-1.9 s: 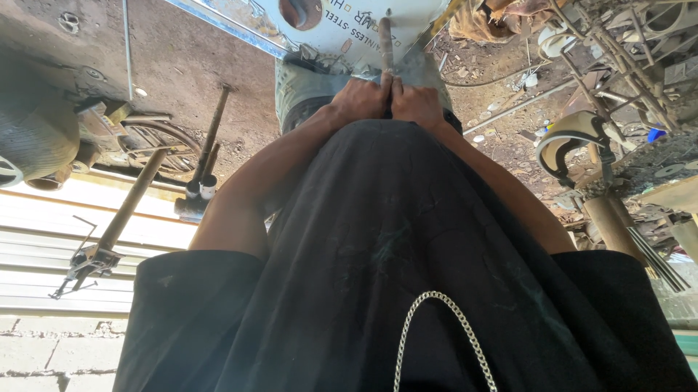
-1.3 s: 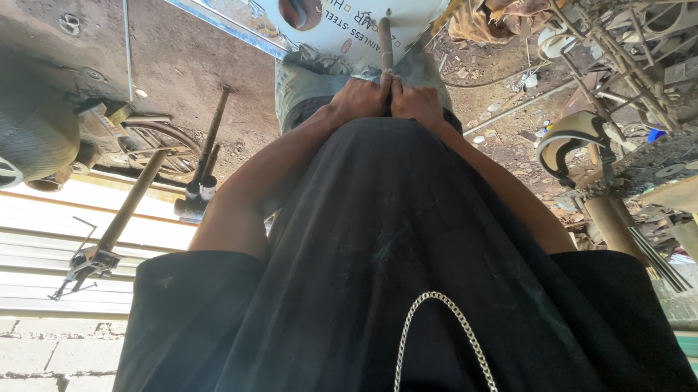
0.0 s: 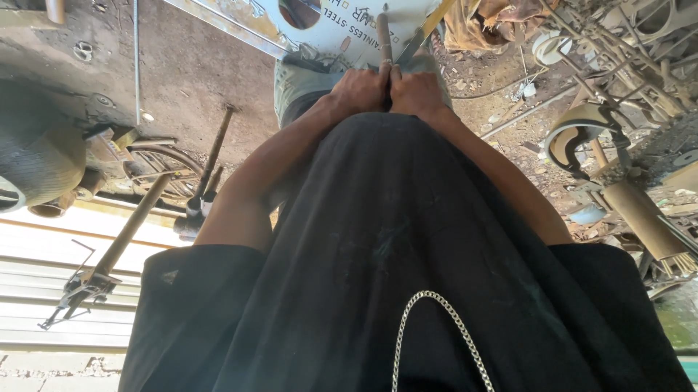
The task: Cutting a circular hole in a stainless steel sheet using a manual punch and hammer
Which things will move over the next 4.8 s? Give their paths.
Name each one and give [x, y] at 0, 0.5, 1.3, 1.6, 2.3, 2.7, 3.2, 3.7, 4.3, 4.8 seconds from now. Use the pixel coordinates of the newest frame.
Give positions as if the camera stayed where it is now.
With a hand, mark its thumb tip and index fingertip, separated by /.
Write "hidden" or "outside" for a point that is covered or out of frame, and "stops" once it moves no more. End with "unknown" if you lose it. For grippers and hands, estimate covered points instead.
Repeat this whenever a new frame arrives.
rusty metal punch rod: [385, 48] [386, 55] [386, 47] [387, 44] [388, 34] [390, 33] [390, 32] [386, 31] [390, 31] [392, 31]
left hand: [388, 91]/[389, 63] [391, 101]/[390, 71] [388, 94]/[389, 38] [395, 90]/[390, 37] [391, 80]/[386, 57] [400, 80]/[391, 55] [401, 75]/[391, 52] [403, 69]/[394, 57] [405, 68]/[395, 47] [407, 73]/[397, 47]
right hand: [386, 88]/[393, 67] [396, 106]/[393, 75] [399, 100]/[395, 65] [401, 98]/[397, 67] [397, 75]/[397, 52] [405, 80]/[402, 55] [405, 80]/[404, 54] [408, 75]/[406, 52] [410, 74]/[407, 50] [407, 75]/[411, 50]

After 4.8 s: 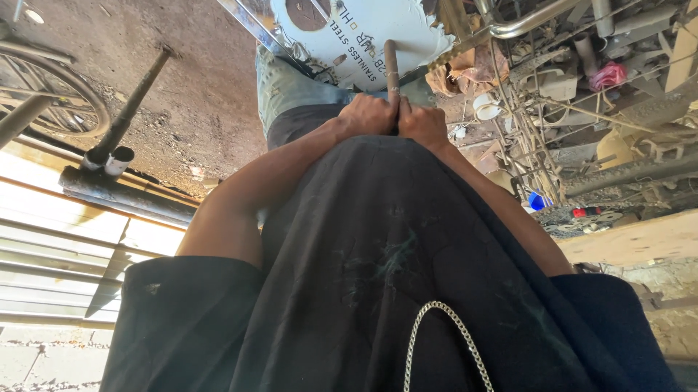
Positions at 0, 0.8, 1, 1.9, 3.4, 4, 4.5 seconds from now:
left hand: [395, 118]/[393, 92] [398, 117]/[392, 90] [396, 117]/[391, 90] [391, 115]/[394, 91] [395, 118]/[392, 91] [392, 114]/[392, 90] [392, 132]/[390, 109]
right hand: [392, 117]/[403, 97] [397, 114]/[401, 103] [395, 115]/[401, 102] [390, 116]/[403, 100] [376, 123]/[402, 100] [381, 116]/[402, 100] [394, 126]/[401, 102]

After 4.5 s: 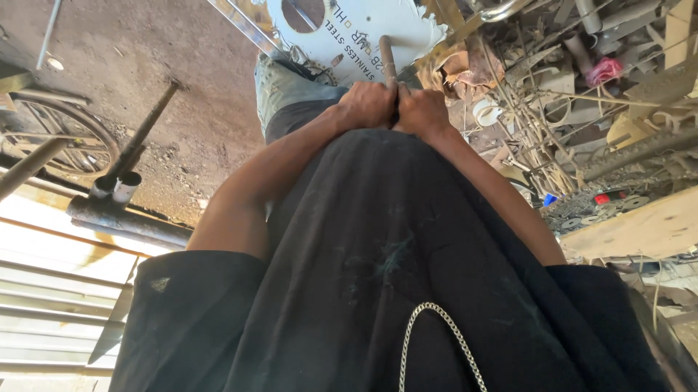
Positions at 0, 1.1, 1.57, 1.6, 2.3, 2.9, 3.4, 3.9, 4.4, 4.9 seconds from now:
rusty metal punch rod: [388, 65] [387, 102] [363, 118] [363, 119] [362, 127] [362, 121] [364, 111] [368, 105] [379, 78] [388, 70]
left hand: [393, 115]/[389, 94] [390, 152]/[384, 137] [368, 156]/[362, 143] [367, 156]/[361, 143] [361, 174]/[359, 151] [364, 170]/[363, 146] [368, 140]/[381, 115] [366, 146]/[368, 129] [372, 115]/[378, 91] [377, 111]/[390, 71]
right hand: [395, 113]/[400, 89] [392, 148]/[397, 133] [368, 161]/[373, 161] [367, 161]/[373, 162] [369, 161]/[376, 152] [366, 159]/[372, 144] [365, 157]/[370, 140] [369, 150]/[375, 119] [376, 122]/[383, 104] [385, 119]/[391, 99]

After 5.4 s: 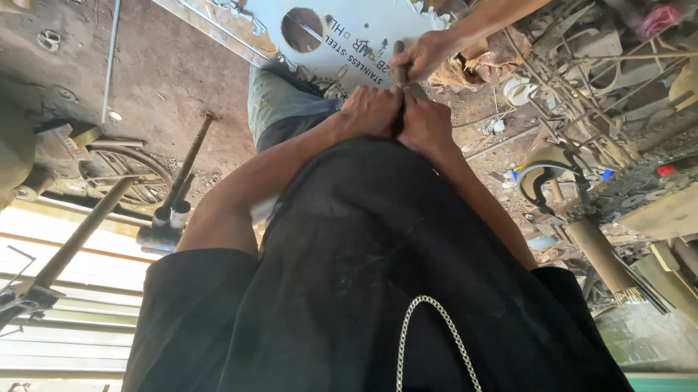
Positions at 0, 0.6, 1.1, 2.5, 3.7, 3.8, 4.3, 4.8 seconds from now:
rusty metal punch rod: [401, 69] [398, 63] [397, 60] [397, 58] [396, 58] [396, 58] [394, 55] [393, 52]
left hand: [396, 111]/[391, 101] [395, 109]/[389, 102] [407, 109]/[397, 101] [406, 105]/[394, 78] [403, 95]/[396, 76] stops
right hand: [404, 123]/[404, 86] [402, 121]/[404, 85] [406, 116]/[409, 91] [408, 107]/[408, 76] [416, 101]/[411, 74] [416, 102]/[412, 74] [423, 96]/[409, 72] [423, 89]/[408, 69]

